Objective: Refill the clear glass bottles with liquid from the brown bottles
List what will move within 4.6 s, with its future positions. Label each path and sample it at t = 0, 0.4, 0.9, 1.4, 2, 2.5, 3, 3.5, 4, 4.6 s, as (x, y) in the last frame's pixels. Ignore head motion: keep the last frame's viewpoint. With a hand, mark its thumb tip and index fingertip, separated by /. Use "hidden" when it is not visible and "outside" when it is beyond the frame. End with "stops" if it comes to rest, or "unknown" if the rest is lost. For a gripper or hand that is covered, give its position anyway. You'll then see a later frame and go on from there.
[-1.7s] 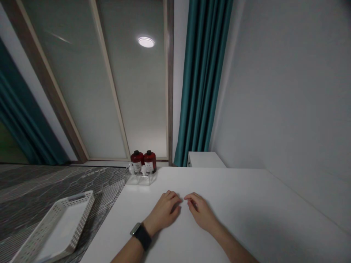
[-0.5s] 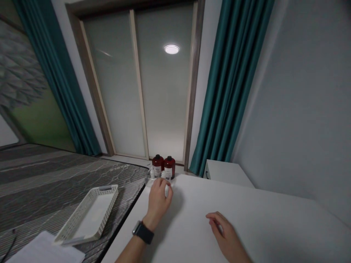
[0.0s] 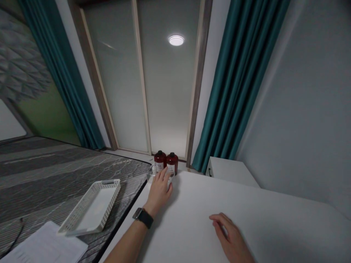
clear glass bottle: (174, 188) (180, 196) (179, 191) (176, 189) (180, 193) (191, 203) stops
brown bottle with white label: (172, 164) (172, 164) (172, 164) (175, 166) (213, 204) (214, 231) (214, 233) stops
black bottle cap: (172, 154) (172, 154) (172, 154) (176, 156) (216, 191) (218, 215) (218, 219) (219, 219) (220, 222) (217, 219)
white pump dispenser top: (170, 176) (173, 180) (178, 185) (175, 183) (179, 186) (189, 192) stops
left hand: (170, 183)/(174, 173) (183, 196)/(183, 181) (182, 192)/(178, 180) (180, 190)/(175, 179) (185, 193)/(179, 179) (185, 192)/(184, 178) (219, 221)/(225, 215) (223, 221)/(222, 219) (209, 223)/(213, 216) (185, 200)/(185, 191)
right hand: (215, 220)/(210, 222) (214, 220)/(210, 220) (186, 170)/(186, 165) (173, 161)/(175, 155) (213, 198)/(211, 185) (215, 231)/(213, 205) (211, 246)/(213, 201) (210, 246)/(210, 209) (237, 217)/(226, 206) (226, 224)/(219, 215)

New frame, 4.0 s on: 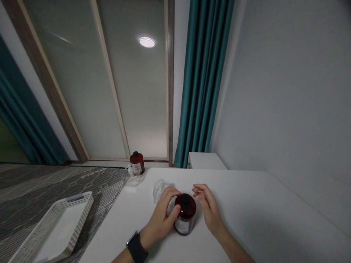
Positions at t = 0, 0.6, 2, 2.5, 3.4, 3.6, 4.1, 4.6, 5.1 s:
black bottle cap: (186, 200) (184, 200) (186, 200) (187, 199) (187, 199) (186, 199) (187, 197) (202, 184) (208, 190)
left hand: (178, 204)/(182, 198) (160, 194)/(160, 185) (186, 219)/(181, 199) stops
right hand: (200, 194)/(193, 188) (192, 201)/(187, 197) (188, 204)/(186, 190) (191, 203)/(187, 190) (190, 209)/(188, 192) (190, 205)/(188, 193) (188, 201)/(187, 194) (203, 186)/(204, 184) (208, 192)/(204, 183)

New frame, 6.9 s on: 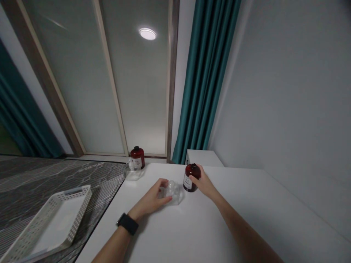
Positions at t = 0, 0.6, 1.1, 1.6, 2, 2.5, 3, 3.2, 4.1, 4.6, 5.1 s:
clear glass bottle: (173, 194) (175, 195) (176, 200) (180, 200) (179, 200) (182, 205) (184, 207) stops
white pump dispenser top: (172, 186) (174, 187) (175, 191) (178, 193) (179, 193) (184, 196) (187, 197) stops
left hand: (171, 197)/(170, 184) (173, 198)/(173, 182) (177, 195)/(181, 189) (180, 196)/(182, 194) (179, 199)/(179, 192) (181, 212)/(180, 193) (184, 216)/(182, 197) stops
right hand: (190, 176)/(193, 165) (184, 202)/(178, 186) (178, 210)/(179, 183) (178, 212)/(181, 181) (176, 211)/(181, 181) (183, 203)/(182, 184) (187, 203)/(183, 183) (188, 205)/(183, 182) (186, 205)/(183, 181) stops

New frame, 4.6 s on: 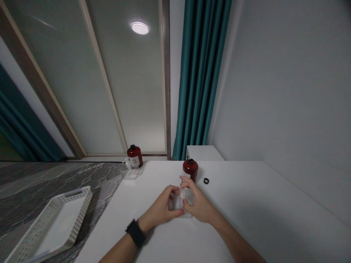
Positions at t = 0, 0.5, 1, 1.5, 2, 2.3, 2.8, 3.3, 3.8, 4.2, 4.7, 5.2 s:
white pump dispenser top: (183, 194) (183, 193) (183, 194) (188, 189) (195, 183) (193, 184) (199, 190) (213, 167) (214, 176) (214, 177) (211, 178) (214, 181)
left hand: (182, 212)/(181, 192) (182, 212)/(181, 192) (182, 211)/(181, 192) (181, 213)/(181, 193) (181, 214)/(180, 193) (181, 214)/(180, 193) (179, 212)/(180, 193) (179, 212)/(181, 193) (178, 211)/(181, 193) (179, 211)/(181, 192) (179, 211)/(181, 192) (176, 206)/(176, 189)
right hand: (184, 202)/(179, 178) (183, 200)/(180, 178) (182, 199)/(173, 191) (186, 189)/(182, 183) (194, 177)/(192, 172) (192, 178)/(190, 173) (196, 193)/(191, 187) (214, 168)/(212, 163) (213, 176)/(211, 171) (213, 178)/(211, 172) (207, 178)/(206, 169) (190, 189)/(185, 191)

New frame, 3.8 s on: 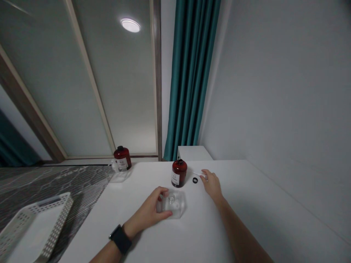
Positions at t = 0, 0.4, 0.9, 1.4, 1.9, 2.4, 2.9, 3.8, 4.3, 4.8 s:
clear glass bottle: (173, 205) (173, 204) (173, 205) (168, 201) (168, 200) (168, 200) (167, 201) (166, 200) stops
brown bottle with white label: (179, 174) (179, 174) (179, 174) (179, 174) (179, 174) (178, 174) (184, 188) (185, 192) (185, 192) (182, 191)
left hand: (167, 212)/(169, 194) (167, 213)/(170, 193) (167, 213)/(169, 193) (164, 207)/(165, 190) (164, 208)/(165, 191) (164, 208)/(164, 191) (163, 208)/(164, 191) (163, 208)/(165, 190) (164, 208)/(165, 191) (168, 210)/(163, 184)
right hand: (201, 176)/(200, 171) (201, 178)/(200, 171) (196, 177)/(195, 169) (178, 190)/(174, 191) (185, 177)/(186, 169) (174, 168)/(182, 156) (184, 185)/(183, 173) (186, 190)/(183, 176) (183, 191)/(185, 176) (176, 197)/(182, 174)

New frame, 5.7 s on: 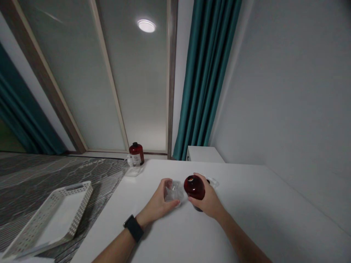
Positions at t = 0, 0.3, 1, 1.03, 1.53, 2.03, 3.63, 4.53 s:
clear glass bottle: (174, 192) (178, 199) (177, 196) (176, 195) (177, 196) (177, 199) (170, 185) (178, 199)
brown bottle with white label: (195, 191) (194, 192) (194, 192) (194, 192) (197, 191) (197, 194) (190, 202) (202, 201)
left hand: (178, 201)/(173, 183) (183, 210)/(178, 191) (181, 207)/(177, 188) (180, 206)/(176, 188) (178, 207)/(175, 186) (178, 211)/(175, 190) (178, 186)/(163, 176) (182, 212)/(178, 176)
right hand: (189, 198)/(193, 174) (188, 199)/(192, 175) (188, 200)/(192, 175) (189, 200)/(192, 175) (192, 199)/(194, 176) (193, 199)/(192, 176) (182, 204)/(192, 181) (202, 216)/(195, 181)

